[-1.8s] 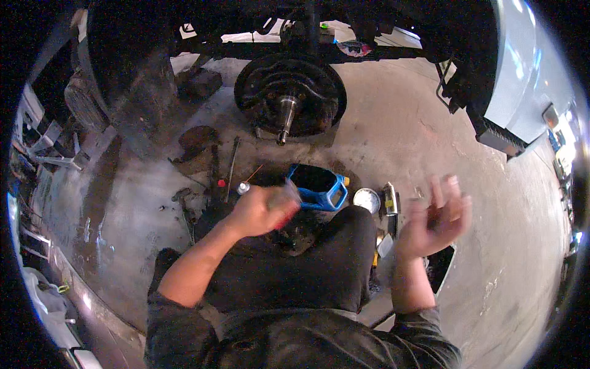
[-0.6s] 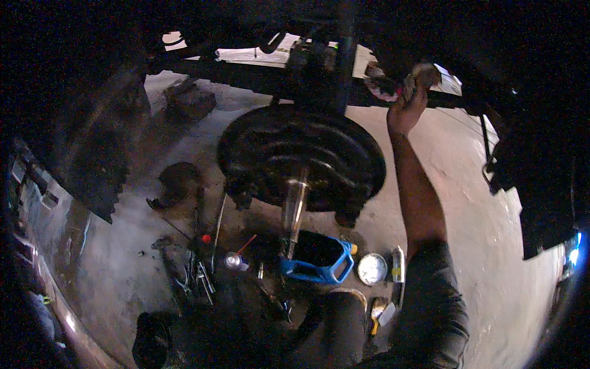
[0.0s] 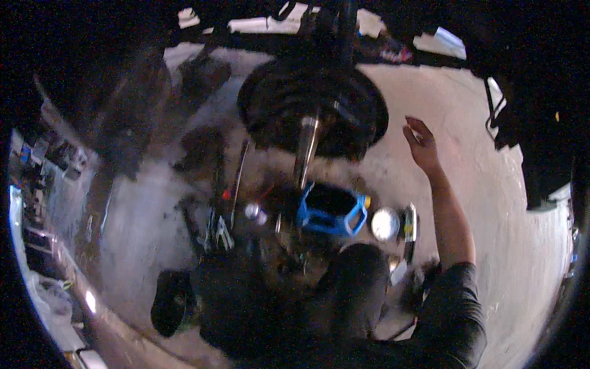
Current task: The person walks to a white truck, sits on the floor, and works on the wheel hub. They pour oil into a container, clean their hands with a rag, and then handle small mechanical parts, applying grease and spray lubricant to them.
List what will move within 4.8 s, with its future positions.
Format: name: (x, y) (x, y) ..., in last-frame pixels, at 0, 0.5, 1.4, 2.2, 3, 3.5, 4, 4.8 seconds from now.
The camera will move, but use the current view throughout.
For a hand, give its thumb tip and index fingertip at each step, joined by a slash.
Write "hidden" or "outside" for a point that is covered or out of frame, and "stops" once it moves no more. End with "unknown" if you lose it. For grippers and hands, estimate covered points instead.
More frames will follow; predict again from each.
left hand: (229, 318)/(228, 312) (223, 359)/(223, 350) (305, 216)/(305, 204) (83, 343)/(103, 333) outside/(162, 361) outside (173, 348)/(179, 347) outside
right hand: (405, 128)/(409, 117) (404, 331)/(401, 332) (392, 310)/(386, 306) outside outside outside outside (321, 277)/(323, 265)

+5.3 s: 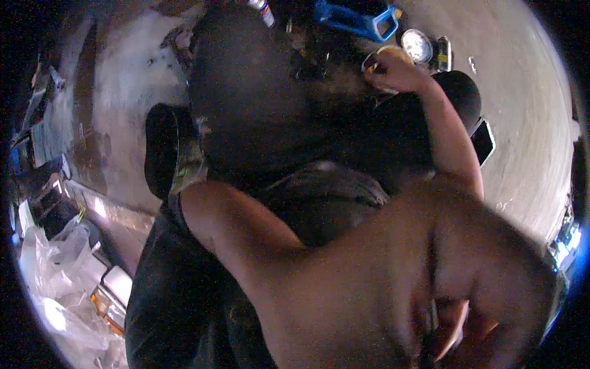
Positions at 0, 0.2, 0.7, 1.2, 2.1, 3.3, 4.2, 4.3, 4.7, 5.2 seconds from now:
right hand: (368, 72)/(372, 62) (367, 82)/(362, 70) (401, 79)/(405, 67) (417, 56)/(422, 48) (354, 59)/(354, 51) outside outside outside outside outside

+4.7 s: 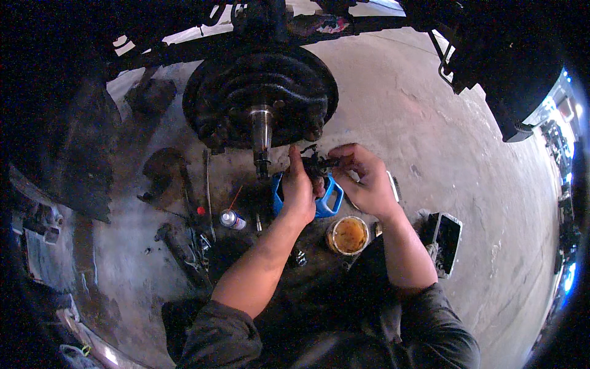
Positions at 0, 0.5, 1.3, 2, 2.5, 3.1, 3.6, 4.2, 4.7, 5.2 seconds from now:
black brake wheel cylinder body: (313, 165) (319, 172) (320, 170) (327, 168) (324, 167) (329, 173) (321, 171) (321, 176) (331, 198) (337, 195)
short metal adjuster bolt: (334, 162) (339, 168) (347, 162) (361, 158) (359, 160) (364, 181) (372, 180) (381, 180) (399, 183) (405, 186)
black flanged adjuster piston: hidden hidden hidden hidden hidden (342, 173) (351, 161) (378, 147) (397, 148) (403, 153)
left hand: (294, 148)/(315, 160) (322, 153)/(329, 155) (312, 149)/(324, 158) (313, 152)/(330, 157) (311, 151)/(333, 162) (314, 154)/(338, 155) (307, 152)/(329, 163) (318, 168)/(326, 169) (335, 190)/(337, 187) (336, 179)/(342, 180)
right hand: (334, 162)/(337, 155) (336, 170)/(336, 160) (349, 168)/(351, 156) (374, 160)/(360, 154) (374, 155)/(361, 149) (333, 195)/(345, 158) (365, 171)/(350, 152) (401, 151)/(373, 155) (420, 154)/(396, 162) (426, 156)/(400, 158)

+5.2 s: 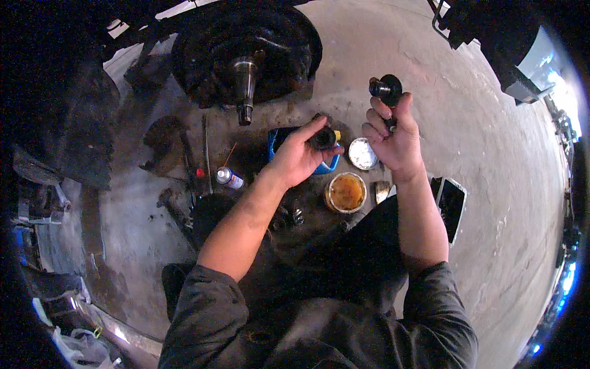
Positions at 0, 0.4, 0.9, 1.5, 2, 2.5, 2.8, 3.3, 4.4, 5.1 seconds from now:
black brake wheel cylinder body: (322, 137) (318, 182) (313, 197) hidden hidden hidden hidden hidden hidden hidden
short metal adjuster bolt: (391, 124) (391, 116) (375, 110) (381, 114) (368, 116) (347, 138) (360, 143) hidden hidden hidden
black flanged adjuster piston: (386, 89) (388, 80) (373, 77) (374, 83) (357, 85) (331, 104) (316, 111) (308, 121) (296, 116) (298, 115)
left hand: (320, 121)/(327, 123) (324, 177)/(313, 183) (319, 193)/(309, 188) (320, 197)/(312, 186) (319, 176)/(312, 174) (328, 110)/(327, 94) (309, 104)/(322, 102) (302, 105)/(307, 112) (287, 102)/(297, 113) (289, 101)/(300, 112)
right hand: (412, 92)/(384, 94) (413, 85)/(379, 88) (398, 78)/(363, 80) (395, 83)/(372, 91) (378, 84)/(356, 91) (356, 91)/(337, 124) (360, 98)/(342, 123) (350, 171)/(344, 182) (358, 169)/(342, 180) (358, 174)/(338, 182)

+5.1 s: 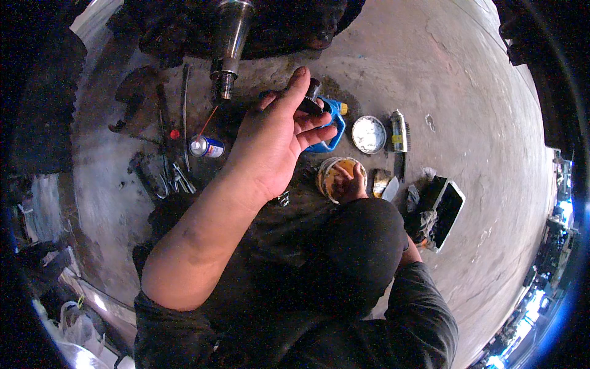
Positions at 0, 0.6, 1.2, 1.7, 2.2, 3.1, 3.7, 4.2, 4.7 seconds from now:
short metal adjuster bolt: hidden hidden hidden hidden hidden hidden (425, 252) (450, 266) hidden
black flanged adjuster piston: (311, 97) (323, 95) (341, 109) (346, 148) (341, 160) (348, 173) (377, 195) (388, 233) (386, 215)
left hand: (301, 73)/(313, 91) (305, 74)/(320, 89) (323, 94)/(335, 101) (334, 116)/(338, 119) (338, 126)/(345, 137) (346, 135)/(346, 152) (357, 202)/(374, 143) (356, 262)/(396, 171) (358, 238)/(389, 161)
right hand: (360, 161)/(334, 165) (383, 156)/(356, 159) (387, 183)/(376, 132) (389, 190)/(357, 154) (395, 187)/(363, 148) (398, 204)/(362, 177) (382, 264)/(397, 165) (403, 263)/(416, 205) (405, 260)/(393, 225)

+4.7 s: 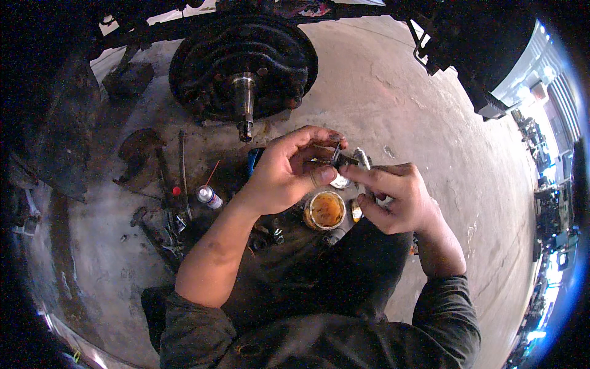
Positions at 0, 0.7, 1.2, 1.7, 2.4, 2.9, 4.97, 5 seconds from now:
black flanged adjuster piston: (343, 161) (344, 158) (342, 158) (343, 158) (345, 158) (342, 158) (355, 164) (353, 162)
left hand: (334, 175)/(337, 139) (335, 171)/(336, 138) (333, 166)/(333, 140) (337, 169)/(335, 139) (336, 153)/(336, 145) (330, 144)/(335, 151) (349, 181)/(349, 142) (349, 182)/(349, 142)
right hand: (370, 198)/(348, 166) (372, 195)/(351, 169) (370, 190)/(348, 160) (367, 190)/(352, 157) (372, 187)/(352, 163) (370, 185)/(352, 142) (377, 200)/(362, 149) (380, 200)/(365, 149)

